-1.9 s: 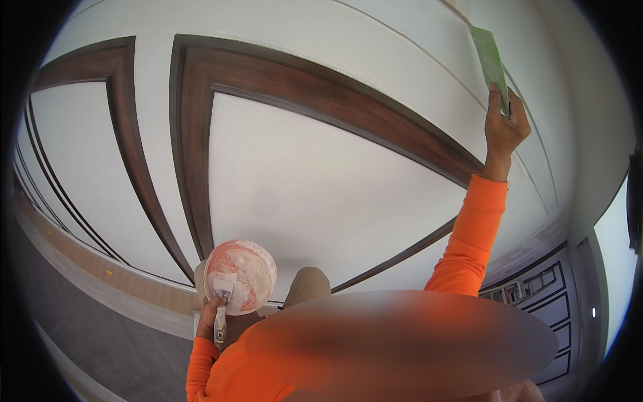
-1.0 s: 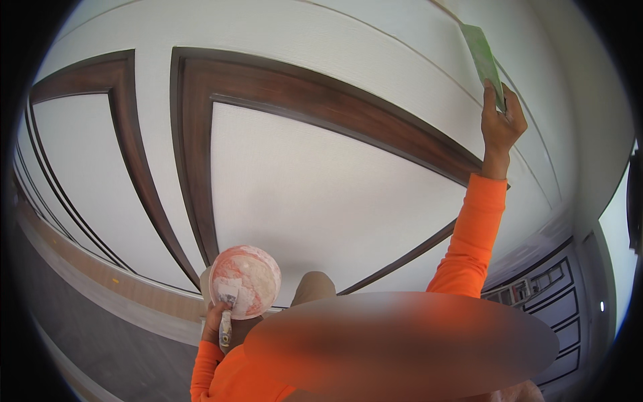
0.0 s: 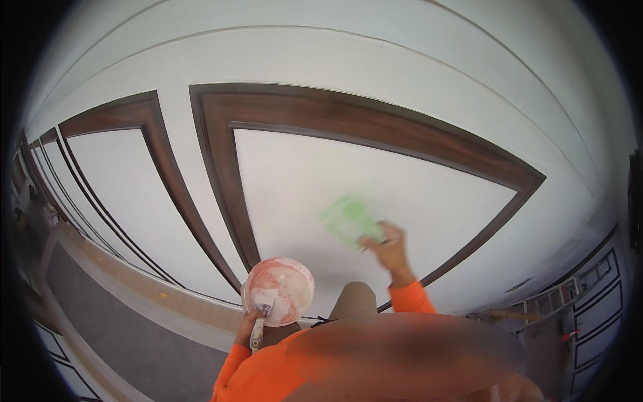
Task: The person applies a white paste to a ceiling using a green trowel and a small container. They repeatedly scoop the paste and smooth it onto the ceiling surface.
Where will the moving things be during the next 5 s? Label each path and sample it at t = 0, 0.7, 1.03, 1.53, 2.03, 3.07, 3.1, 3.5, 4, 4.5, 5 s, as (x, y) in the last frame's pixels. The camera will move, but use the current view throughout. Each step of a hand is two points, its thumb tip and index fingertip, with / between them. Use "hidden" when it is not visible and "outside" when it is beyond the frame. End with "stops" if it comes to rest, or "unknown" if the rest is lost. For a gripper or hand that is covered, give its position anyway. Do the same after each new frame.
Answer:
green plastic trowel: (353, 222) (327, 289) (337, 288) (348, 280) (421, 198) outside outside outside outside outside outside
right hand: (360, 237)/(361, 230) (338, 292)/(338, 289) (345, 289)/(345, 286) (357, 281)/(356, 276) (429, 216)/(435, 191) outside outside outside outside outside outside

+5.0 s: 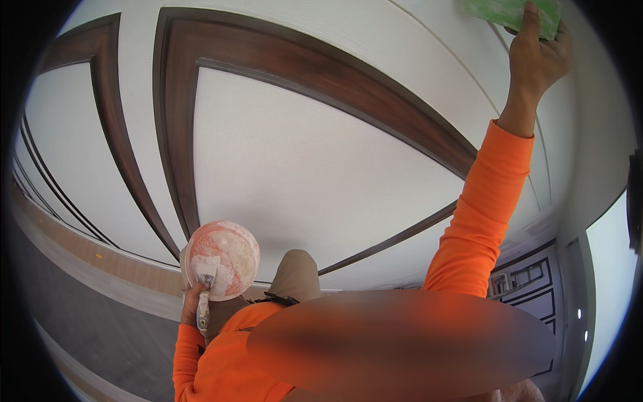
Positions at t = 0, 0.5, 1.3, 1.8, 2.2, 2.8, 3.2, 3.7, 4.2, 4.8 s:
green plastic trowel: (511, 13) (520, 16) (518, 21) (518, 21) (518, 22) (525, 28) (526, 30) (524, 29) (518, 30) (530, 36)
right hand: (548, 20)/(550, 17) (538, 12)/(554, 21) (536, 19)/(553, 29) (536, 16)/(552, 22) (537, 17)/(552, 26) (542, 23)/(555, 27) (540, 24)/(554, 30) (537, 29)/(554, 38) (536, 27)/(550, 36) (539, 35)/(550, 42)

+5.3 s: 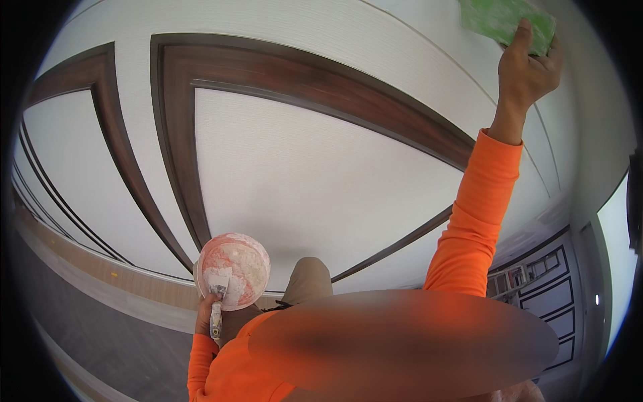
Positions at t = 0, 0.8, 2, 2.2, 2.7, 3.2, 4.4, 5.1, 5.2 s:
green plastic trowel: (508, 21) (525, 36) (281, 254) (282, 256) (301, 254) (289, 254) (308, 244) (297, 243) (296, 247)
right hand: (521, 22)/(539, 28) (537, 39)/(542, 45) (292, 248)/(291, 245) (293, 249)/(292, 244) (310, 243)/(309, 236) (298, 245)/(296, 240) (320, 241)/(317, 237) (305, 255)/(290, 257) (307, 254)/(295, 255)

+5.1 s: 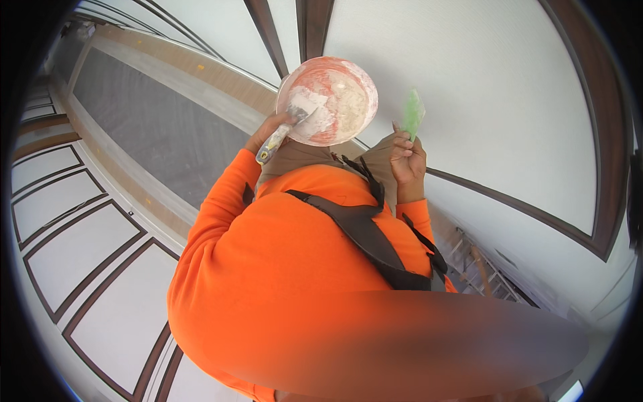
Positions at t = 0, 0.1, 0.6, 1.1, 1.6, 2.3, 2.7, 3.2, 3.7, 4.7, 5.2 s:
green plastic trowel: (413, 115) (410, 118) (399, 124) (397, 125) (398, 123) (400, 122) (409, 120) (414, 118) (380, 134) (387, 129) (432, 127)
right hand: (413, 132)/(397, 122) (416, 132)/(404, 124) (407, 140)/(415, 132) (406, 140)/(414, 132) (406, 139)/(412, 132) (409, 136)/(415, 130) (419, 136)/(425, 132) (423, 137)/(427, 134) (399, 153)/(395, 141) (397, 156)/(397, 133) (429, 145)/(426, 135)

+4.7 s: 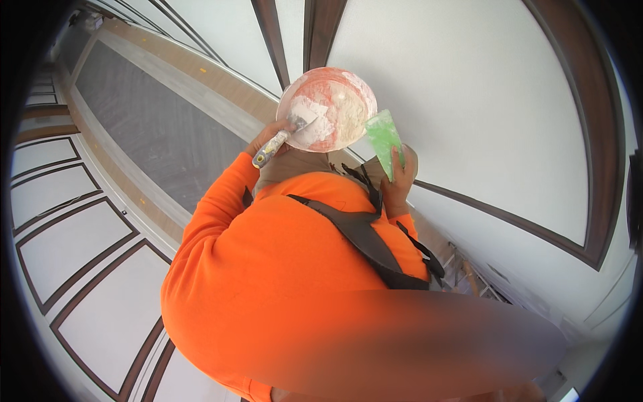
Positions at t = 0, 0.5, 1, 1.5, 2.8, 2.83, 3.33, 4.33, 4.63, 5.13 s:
green plastic trowel: (385, 142) (429, 141) (515, 161) (441, 131) (377, 149) (370, 151) (376, 146) (385, 145) (409, 142) (409, 133)
right hand: (393, 168)/(394, 145) (426, 158)/(423, 149) (522, 183)/(522, 166) (441, 147)/(442, 134) (378, 172)/(378, 156) (375, 173)/(375, 156) (380, 168)/(380, 151) (388, 163)/(389, 147) (413, 159)/(408, 151) (415, 146)/(411, 142)

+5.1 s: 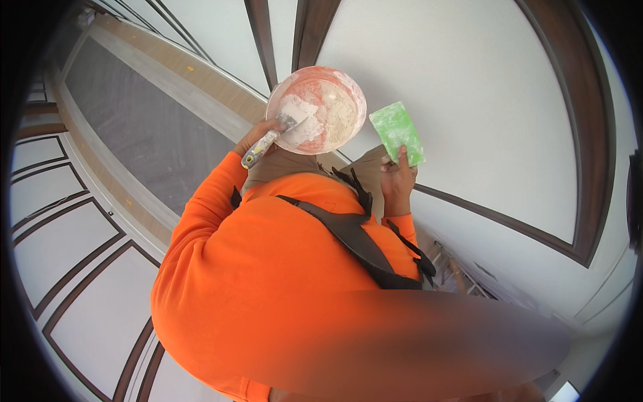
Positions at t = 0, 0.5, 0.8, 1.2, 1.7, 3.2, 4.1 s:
green plastic trowel: (398, 134) (361, 149) (385, 164) (363, 159) (362, 146) hidden hidden
right hand: (404, 147)/(400, 142) (374, 164)/(370, 149) (392, 178)/(388, 164) (380, 174)/(371, 162) (375, 162)/(374, 146) unknown

